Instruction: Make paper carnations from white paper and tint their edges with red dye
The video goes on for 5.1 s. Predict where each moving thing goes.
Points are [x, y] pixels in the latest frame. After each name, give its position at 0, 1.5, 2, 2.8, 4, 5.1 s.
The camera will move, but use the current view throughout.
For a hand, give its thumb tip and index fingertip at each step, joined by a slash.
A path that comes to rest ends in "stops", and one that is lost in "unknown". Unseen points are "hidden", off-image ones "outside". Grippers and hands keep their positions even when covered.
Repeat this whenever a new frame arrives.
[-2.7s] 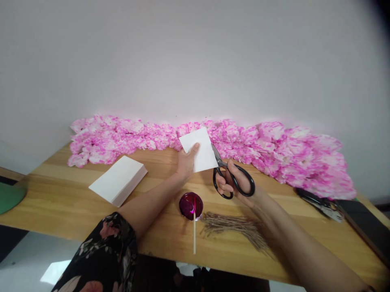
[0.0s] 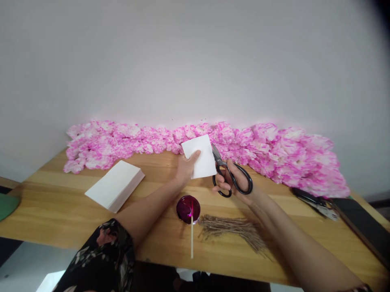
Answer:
white paper sheet: [200, 157] [205, 162] [205, 161] [206, 163] [208, 167] [203, 171]
large black loop-handled scissors: [227, 173] [229, 171] [230, 171] [232, 172] [235, 170] [267, 196]
left hand: [202, 150]/[201, 149] [207, 155]/[204, 153] [207, 155]/[204, 153] [208, 157]/[205, 155] [212, 161]/[208, 157] [202, 166]/[200, 165]
right hand: [228, 159]/[220, 178] [224, 160]/[223, 178] [228, 158]/[226, 179] [229, 158]/[227, 180] [230, 155]/[229, 173] unknown

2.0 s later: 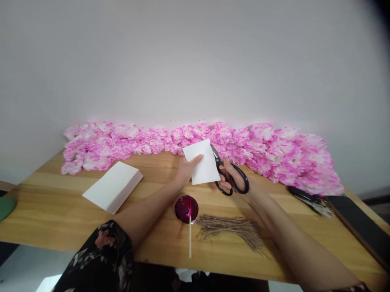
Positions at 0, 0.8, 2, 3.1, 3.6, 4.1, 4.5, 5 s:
white paper sheet: [202, 161] [204, 163] [206, 167] [201, 171] [198, 177] stops
large black loop-handled scissors: [227, 171] [229, 171] [232, 169] [264, 195] stops
left hand: [205, 155]/[202, 153] [206, 157]/[203, 155] [209, 161]/[205, 157] [200, 167]/[198, 165] [187, 160]/[191, 152] [196, 173]/[204, 172] [195, 171]/[198, 174] [181, 165]/[182, 171]

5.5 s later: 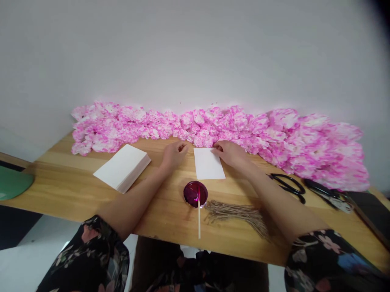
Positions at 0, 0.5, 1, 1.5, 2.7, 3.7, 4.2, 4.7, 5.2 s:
left hand: [187, 146]/[187, 151] [201, 150]/[199, 144] [203, 149]/[200, 151] [201, 148]/[204, 141] [194, 150]/[201, 151] [205, 145]/[209, 137] [204, 149]/[209, 146] stops
right hand: [215, 149]/[214, 149] [217, 150]/[218, 149] [222, 147]/[223, 152] [222, 149]/[225, 154] [231, 151]/[231, 154] [226, 151]/[230, 148] [227, 150]/[225, 151] [227, 150]/[228, 148] [225, 152]/[224, 150]

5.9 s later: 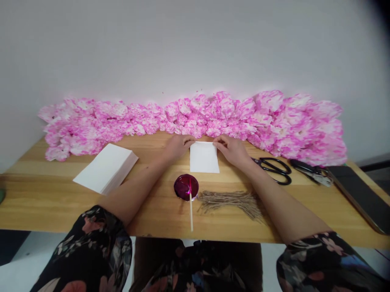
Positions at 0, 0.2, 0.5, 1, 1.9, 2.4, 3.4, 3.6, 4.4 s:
left hand: [193, 141]/[196, 143] [194, 142]/[194, 146] [192, 144]/[192, 147] [192, 145]/[192, 148] [192, 144]/[191, 148] [195, 146]/[191, 149] [192, 145]/[194, 146] [191, 146]/[194, 146] [195, 148]/[199, 144]

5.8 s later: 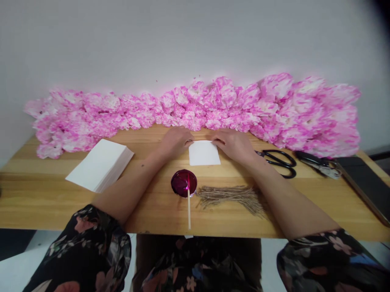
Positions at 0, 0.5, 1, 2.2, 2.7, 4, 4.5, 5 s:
left hand: [193, 141]/[191, 144] [192, 141]/[189, 144] [192, 143]/[187, 147] [189, 142]/[195, 144] [190, 140]/[197, 138] [192, 143]/[193, 145] [193, 144]/[195, 145] [196, 146]/[198, 143]

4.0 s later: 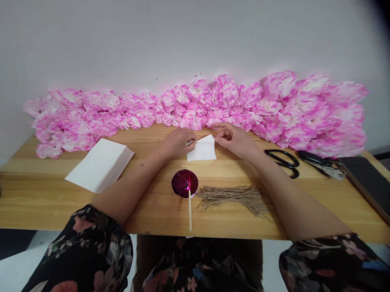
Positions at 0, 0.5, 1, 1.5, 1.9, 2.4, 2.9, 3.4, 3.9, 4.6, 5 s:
left hand: [192, 142]/[194, 145] [194, 143]/[196, 145] [197, 145]/[199, 143] [197, 146]/[197, 143] [195, 145]/[196, 143] [194, 145]/[195, 144] [193, 145]/[195, 143] [191, 141]/[192, 143] [189, 142]/[191, 140] [187, 144]/[191, 144] [184, 141]/[190, 140]
right hand: [216, 139]/[211, 128] [207, 144]/[201, 136] [210, 141]/[205, 141] [212, 142]/[205, 142] [212, 143]/[206, 144] [212, 144]/[207, 145] [213, 143]/[208, 143] stops

